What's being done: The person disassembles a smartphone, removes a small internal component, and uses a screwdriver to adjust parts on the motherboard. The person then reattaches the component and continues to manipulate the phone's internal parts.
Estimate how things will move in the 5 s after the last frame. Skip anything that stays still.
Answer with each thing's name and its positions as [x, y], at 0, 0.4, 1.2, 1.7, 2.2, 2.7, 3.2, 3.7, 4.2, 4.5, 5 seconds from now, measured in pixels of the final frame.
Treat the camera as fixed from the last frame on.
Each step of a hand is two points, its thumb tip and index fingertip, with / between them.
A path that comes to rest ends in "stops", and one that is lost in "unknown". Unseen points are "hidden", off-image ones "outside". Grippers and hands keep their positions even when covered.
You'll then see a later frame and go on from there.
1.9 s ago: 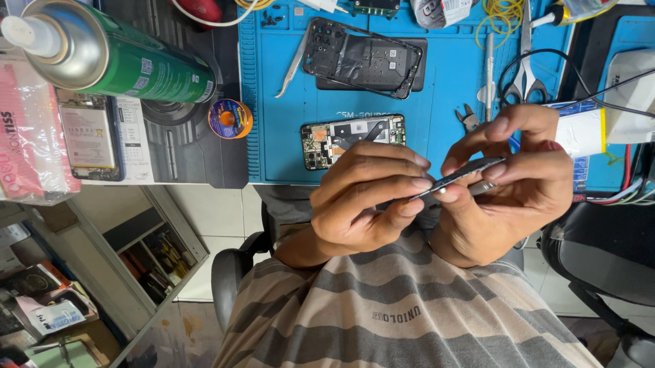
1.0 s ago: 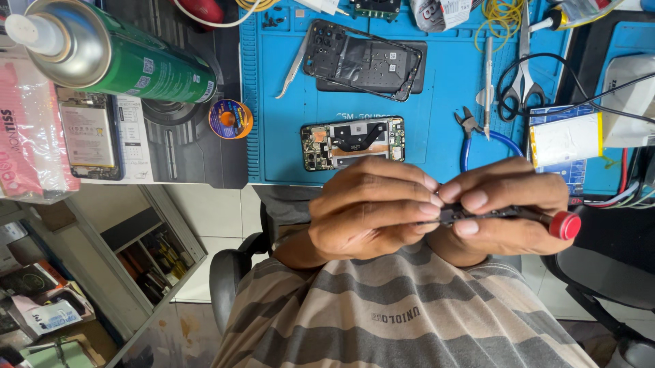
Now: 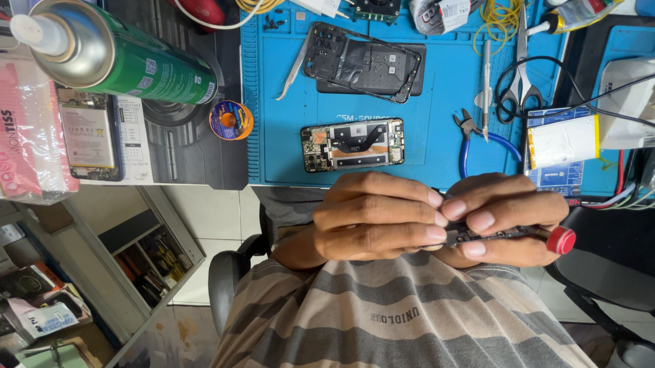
thin black phone circuit board: [458, 234] [453, 227] [445, 218] [449, 231] [449, 233] [457, 234] [470, 235] [468, 233] [464, 228] [461, 214] [458, 205]
red-capped precision screwdriver: [534, 233] [527, 212] [522, 192] [529, 221] [518, 211] [524, 212] [528, 211] [532, 205] [524, 200] [499, 193] [501, 158]
left hand: [444, 239]/[437, 227] [436, 242]/[429, 218] [428, 216]/[418, 200] [426, 229]/[421, 209] [423, 229]/[416, 207] [428, 235]/[425, 212] [435, 241]/[431, 217] [439, 249]/[432, 225] [444, 236]/[432, 215] [445, 225]/[430, 207] [448, 218]/[430, 201]
right hand: [451, 247]/[478, 238] [441, 235]/[521, 227] [435, 225]/[468, 208] [433, 232]/[502, 213] [431, 233]/[495, 203] [436, 232]/[494, 206] [451, 242]/[505, 211] [456, 241]/[519, 204] [464, 239]/[511, 200] [457, 225]/[510, 176] [464, 210]/[474, 186]

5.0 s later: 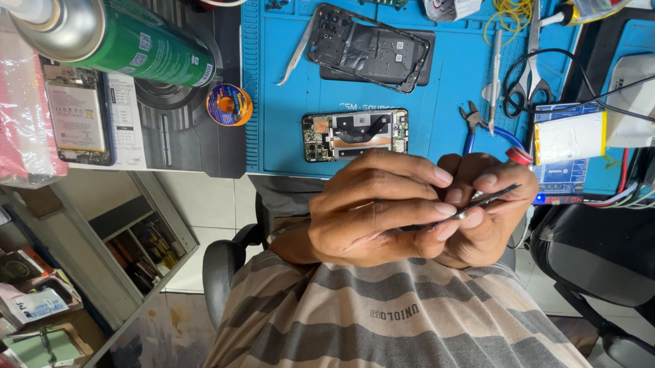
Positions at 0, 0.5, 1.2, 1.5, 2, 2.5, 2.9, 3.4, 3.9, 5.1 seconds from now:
thin black phone circuit board: [467, 210] [470, 201] [472, 199] [470, 208] [460, 213] [458, 221] [465, 229] [454, 233] [466, 226] [460, 233]
red-capped precision screwdriver: [513, 162] [490, 148] [486, 143] [514, 156] [535, 187] [545, 214] [545, 207] [549, 213] [539, 179] [544, 216]
left hand: [458, 223]/[442, 206] [464, 231]/[446, 208] [461, 226]/[442, 206] [455, 224]/[441, 206] [449, 215]/[436, 200] [451, 221]/[436, 203] [450, 230]/[437, 212] [448, 243]/[438, 219] [475, 225]/[473, 220] [448, 241]/[447, 211]
right hand: [471, 213]/[482, 189] [472, 211]/[467, 191] [472, 209]/[466, 190] [471, 221]/[474, 200] [464, 218]/[481, 203] [458, 225]/[478, 214] [452, 231]/[484, 217] [450, 235]/[483, 227] [473, 229]/[477, 203] [464, 236]/[477, 215]

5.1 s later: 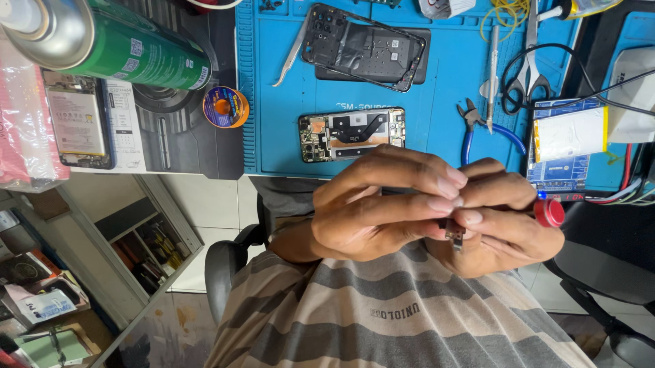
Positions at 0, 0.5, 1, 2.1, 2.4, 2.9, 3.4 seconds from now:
thin black phone circuit board: [454, 231] [450, 213] [445, 209] [472, 229] [466, 230] [464, 232] [457, 229]
red-capped precision screwdriver: [539, 212] [544, 205] [533, 215] [541, 193] [526, 191] [536, 195] [538, 212]
left hand: [442, 239]/[440, 209] [437, 216]/[436, 196] [430, 209]/[442, 186] [464, 241]/[454, 230] [457, 234]/[443, 222] [455, 239]/[446, 227] [445, 232]/[440, 210]
right hand: [459, 233]/[471, 212] [444, 216]/[480, 205] [433, 234]/[473, 211] [467, 235]/[474, 206] [453, 227]/[456, 205] [460, 231]/[459, 207] [446, 231]/[458, 208]

